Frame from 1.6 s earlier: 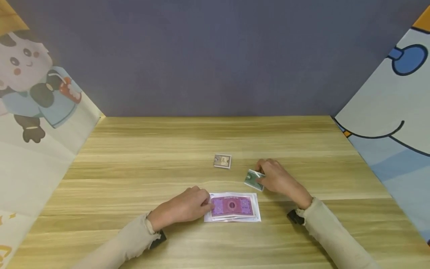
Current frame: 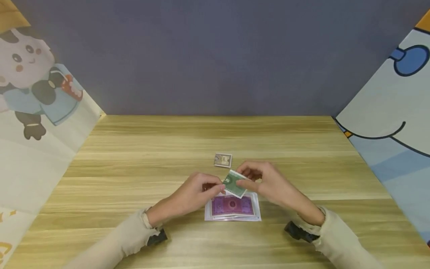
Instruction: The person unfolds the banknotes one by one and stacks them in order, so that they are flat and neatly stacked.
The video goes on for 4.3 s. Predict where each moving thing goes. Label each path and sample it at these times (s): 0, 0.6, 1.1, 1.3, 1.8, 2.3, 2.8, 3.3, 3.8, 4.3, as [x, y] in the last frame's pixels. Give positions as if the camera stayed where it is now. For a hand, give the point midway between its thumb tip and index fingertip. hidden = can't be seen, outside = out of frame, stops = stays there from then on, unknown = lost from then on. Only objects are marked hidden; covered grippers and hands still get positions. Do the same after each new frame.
green banknote: [235, 184] [231, 182] [225, 188] [224, 190] [227, 194] [229, 193] [232, 192] [235, 196] [233, 202] [232, 205]
left hand: [226, 193] [217, 190] [227, 185] [227, 184] [223, 184] [215, 189] [211, 190] [213, 197] [212, 202] [212, 204]
right hand: [238, 182] [242, 184] [235, 189] [235, 190] [235, 181] [246, 187] [255, 191] [254, 192] [250, 199] [248, 203]

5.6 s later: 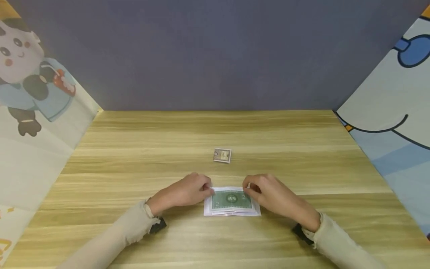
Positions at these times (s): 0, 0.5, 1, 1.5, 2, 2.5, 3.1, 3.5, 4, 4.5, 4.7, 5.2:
brown banknote: [222, 155] [222, 155] [222, 155] [222, 155] [221, 159] [223, 159] [225, 153] [226, 153] [228, 164] [229, 170] [229, 170] [227, 173]
left hand: [211, 197] [209, 175] [213, 159] [217, 154] [218, 160] [219, 161] [219, 157] [220, 156] [224, 164] [227, 169] stops
right hand: [246, 192] [244, 171] [237, 158] [230, 154] [229, 159] [229, 157] [230, 152] [231, 151] [229, 159] [228, 160] [228, 159] [232, 161]

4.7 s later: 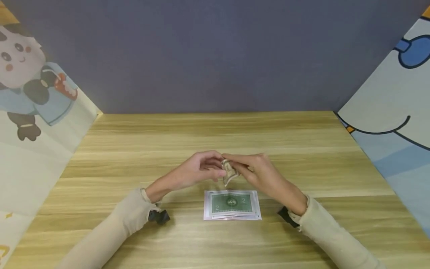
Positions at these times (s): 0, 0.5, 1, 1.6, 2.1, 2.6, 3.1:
brown banknote: [229, 173] [228, 176] [230, 182] [231, 185] [232, 193] [231, 202] [232, 204]
left hand: [228, 170] [227, 173] [219, 176] [211, 182] [213, 192] [215, 200] [217, 202]
right hand: [229, 161] [233, 164] [241, 166] [250, 174] [250, 190] [245, 200] [245, 202]

